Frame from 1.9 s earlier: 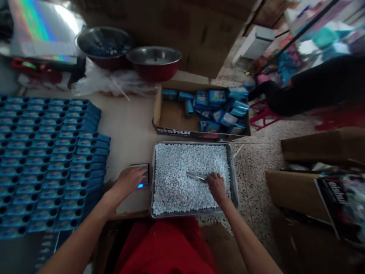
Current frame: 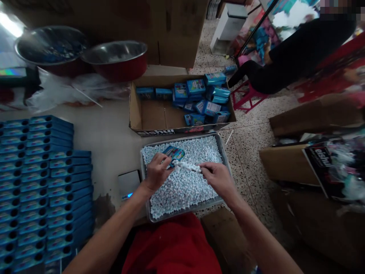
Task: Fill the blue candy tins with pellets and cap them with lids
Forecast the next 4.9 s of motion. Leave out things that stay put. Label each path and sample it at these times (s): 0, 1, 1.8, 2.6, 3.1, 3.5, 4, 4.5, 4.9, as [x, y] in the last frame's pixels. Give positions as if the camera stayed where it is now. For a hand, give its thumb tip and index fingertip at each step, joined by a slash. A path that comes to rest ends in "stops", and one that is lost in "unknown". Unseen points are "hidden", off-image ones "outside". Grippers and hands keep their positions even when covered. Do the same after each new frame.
metal scoop: [190, 167] hidden [195, 173] [188, 173] [187, 175] [190, 175] [184, 173] [196, 170] [189, 169]
blue candy tin: [174, 155] [163, 164] [168, 171] [162, 175] [164, 174] [158, 173] [160, 175] [138, 182] [125, 186]
left hand: [172, 164]/[172, 161] [159, 161]/[166, 159] [164, 174]/[167, 169] [161, 176]/[166, 170] [163, 177]/[165, 170] [160, 177]/[158, 168] [162, 178]/[163, 170] [137, 186]/[138, 177] [120, 193]/[119, 181]

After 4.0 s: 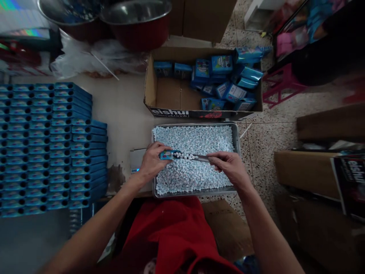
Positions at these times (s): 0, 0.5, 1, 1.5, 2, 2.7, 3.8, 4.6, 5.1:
metal scoop: [194, 157] [207, 156] [200, 155] hidden hidden [190, 162] stops
blue candy tin: [169, 155] [147, 158] [134, 160] stops
left hand: [171, 159]/[172, 150] [146, 162]/[147, 153] [130, 166]/[130, 155] [96, 173]/[93, 166] [96, 184]/[98, 177] [104, 180]/[108, 172] [108, 184]/[111, 178] unknown
right hand: [210, 159]/[206, 157] [218, 161]/[217, 158] [207, 160]/[209, 158] [173, 155]/[172, 152] [179, 157]/[182, 157] [132, 164]/[129, 165] [173, 155]/[177, 156] [127, 165]/[129, 164] [133, 164]/[133, 160]

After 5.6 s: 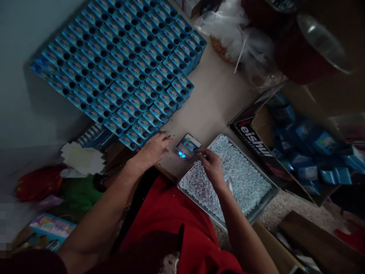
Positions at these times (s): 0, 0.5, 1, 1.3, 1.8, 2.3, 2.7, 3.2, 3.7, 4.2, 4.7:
metal scoop: [230, 186] [230, 186] [230, 186] [230, 186] [230, 186] [230, 186] [230, 186] [231, 187] [232, 185] [273, 224] [268, 213]
blue candy tin: [189, 145] [189, 145] [189, 145] [189, 145] [189, 145] [190, 146] [209, 126] [202, 101] [194, 74] stops
right hand: [199, 154]/[196, 152] [203, 154]/[198, 150] [207, 152]/[207, 147] [210, 157]/[210, 158] [205, 152]/[205, 151] [202, 154]/[202, 153] [222, 174]/[222, 171] [230, 197]/[228, 192] [236, 196]/[232, 194] [278, 237]/[271, 228] [243, 187]/[239, 186]

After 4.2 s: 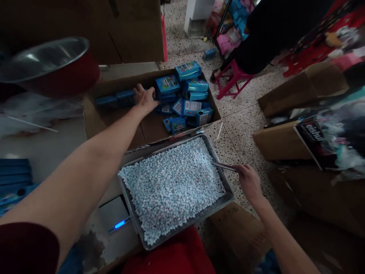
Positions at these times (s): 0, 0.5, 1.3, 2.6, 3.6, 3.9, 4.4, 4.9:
metal scoop: [226, 167] [208, 173] [168, 187] [175, 189] [205, 185] [194, 190] [172, 200] [175, 208]
blue candy tin: [149, 96] [115, 125] [148, 184] [137, 196] [151, 194] [144, 201] [150, 200] [158, 197]
left hand: [160, 102]/[153, 95] [132, 141]/[112, 108] [158, 188]/[151, 178] [139, 198]/[137, 191] [154, 198]/[153, 189] [148, 205]/[144, 195] [150, 201]/[151, 194] [156, 199]/[158, 191]
right hand: [237, 170]/[230, 168] [187, 171]/[185, 174] [184, 179]/[180, 180] [188, 184]/[186, 186] [220, 182]/[214, 182] [189, 180]/[187, 179] [191, 190]/[186, 190] [193, 195]/[187, 194]

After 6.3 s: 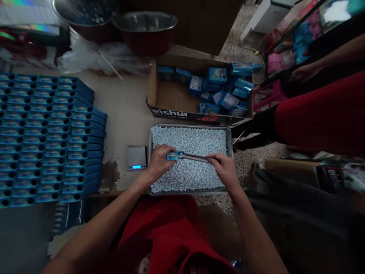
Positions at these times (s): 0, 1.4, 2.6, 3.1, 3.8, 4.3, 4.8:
blue candy tin: [175, 155] [126, 159] [126, 159] [124, 160] [106, 97] [83, 101] [83, 101]
left hand: [174, 159]/[177, 152] [97, 180]/[92, 172] [105, 175]/[102, 166] [112, 163]/[110, 155] [99, 101]/[103, 95] [141, 82]/[141, 80] [192, 88]/[203, 83]
right hand: [208, 159]/[204, 159] [184, 162]/[184, 159] unknown

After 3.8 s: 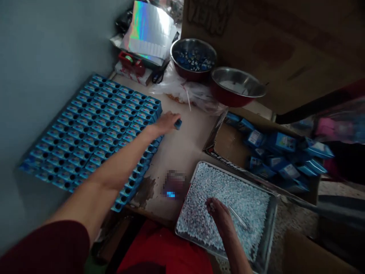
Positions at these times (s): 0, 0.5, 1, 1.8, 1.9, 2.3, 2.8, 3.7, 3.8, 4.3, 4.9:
metal scoop: [238, 218] [238, 218] [239, 216] [247, 221] [250, 231] [237, 213] [246, 214] [277, 241] [270, 247] [234, 210] [264, 229]
blue candy tin: [177, 123] [157, 120] stops
blue candy tin: [254, 139] [254, 139] [260, 133] [230, 181] [226, 186] [223, 181] [225, 188] [229, 195] [222, 191] [216, 194] [230, 205]
left hand: [173, 128]/[178, 124] [218, 128]/[218, 125] [252, 140]/[265, 139] [236, 190]/[232, 180] [233, 192]/[229, 184] [227, 190]/[225, 178] [224, 190]/[231, 187] [227, 199]/[234, 194] [224, 197]/[228, 189] [217, 201]/[222, 194] [225, 207]/[237, 206]
right hand: [214, 198]/[209, 201] [227, 208]/[222, 204] [254, 237]/[250, 224] [262, 238]/[255, 231] [270, 248]/[263, 241] [248, 222]/[244, 221] [266, 232]/[256, 226] [300, 264]/[290, 255] [284, 262]/[278, 258] [252, 224]/[245, 220] [286, 244]/[279, 240]

